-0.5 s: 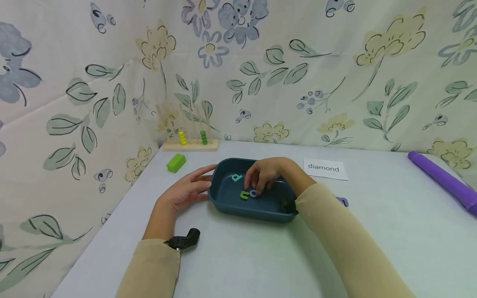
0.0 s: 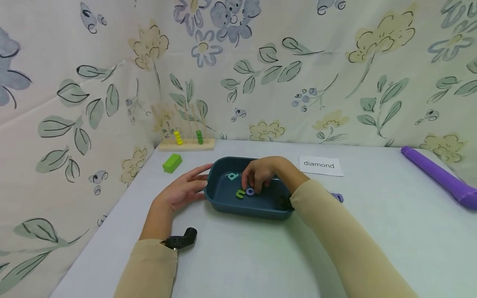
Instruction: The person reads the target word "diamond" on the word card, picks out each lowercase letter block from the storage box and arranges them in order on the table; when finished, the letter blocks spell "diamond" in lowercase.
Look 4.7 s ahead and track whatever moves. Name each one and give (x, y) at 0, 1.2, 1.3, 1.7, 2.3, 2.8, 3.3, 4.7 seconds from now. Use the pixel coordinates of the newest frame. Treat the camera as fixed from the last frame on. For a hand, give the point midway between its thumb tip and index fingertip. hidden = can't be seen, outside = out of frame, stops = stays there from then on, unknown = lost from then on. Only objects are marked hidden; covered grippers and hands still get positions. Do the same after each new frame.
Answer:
blue-purple letter o block: (250, 191) (247, 184) (247, 181) (248, 170) (257, 165) (263, 160) (282, 156) (318, 168)
right hand: (251, 192) (247, 188) (246, 185) (248, 173) (256, 168) (262, 162) (281, 159) (317, 172)

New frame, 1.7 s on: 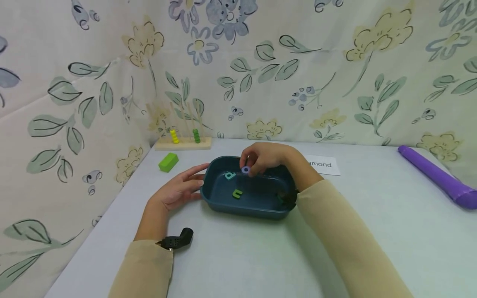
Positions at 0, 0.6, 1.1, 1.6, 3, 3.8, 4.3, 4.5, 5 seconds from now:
blue-purple letter o block: (245, 170) (253, 165) (260, 160) (278, 155) (316, 168) (339, 178) (352, 187) (353, 190) (352, 194)
right hand: (245, 173) (253, 168) (258, 162) (278, 158) (314, 172) (339, 180) (352, 188) (355, 192) (353, 196)

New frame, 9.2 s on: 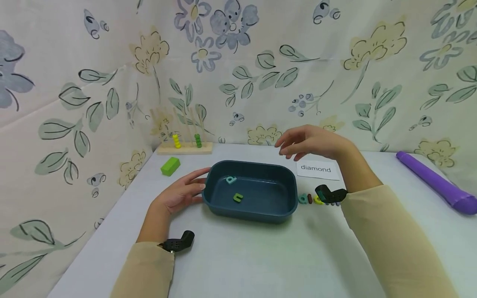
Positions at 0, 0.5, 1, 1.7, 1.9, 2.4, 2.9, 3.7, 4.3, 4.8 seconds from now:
green letter n block: (238, 197) (238, 197) (238, 197) (238, 197) (238, 197) (238, 197) (239, 197) (240, 196) (241, 181) (242, 170)
right hand: (280, 150) (257, 157) (245, 170) (237, 189) (237, 193) (238, 197) (241, 198) (241, 196) (241, 182) (243, 171)

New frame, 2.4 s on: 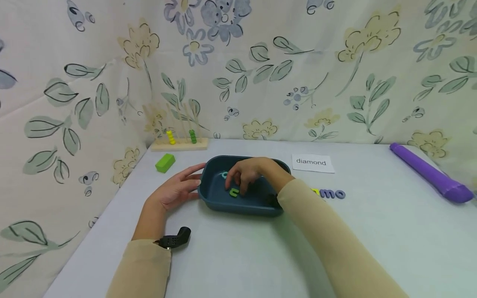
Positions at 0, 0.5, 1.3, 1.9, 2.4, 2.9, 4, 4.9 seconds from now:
green letter n block: (234, 192) (235, 193) (235, 191) (237, 177) (237, 166) (241, 156) (269, 152) (295, 152)
right hand: (234, 192) (237, 194) (237, 192) (236, 178) (238, 167) (238, 158) (266, 156) (289, 155)

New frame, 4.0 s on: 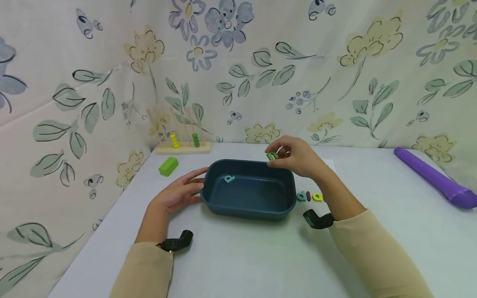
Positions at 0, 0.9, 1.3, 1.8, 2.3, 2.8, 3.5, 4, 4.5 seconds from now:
green letter n block: (271, 156) (297, 156) (309, 159) (326, 165) (341, 173) (353, 181) (360, 193) (358, 196) (356, 198)
right hand: (268, 160) (292, 159) (303, 162) (320, 167) (335, 176) (346, 183) (355, 196) (353, 201) (353, 202)

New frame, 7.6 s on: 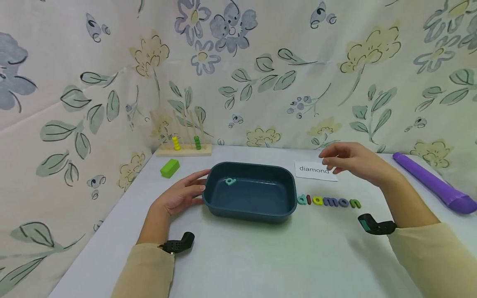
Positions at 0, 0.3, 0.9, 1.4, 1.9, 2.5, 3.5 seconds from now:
right hand: (323, 161) (309, 157) (284, 152) (265, 152) (249, 158) (236, 174) (229, 183)

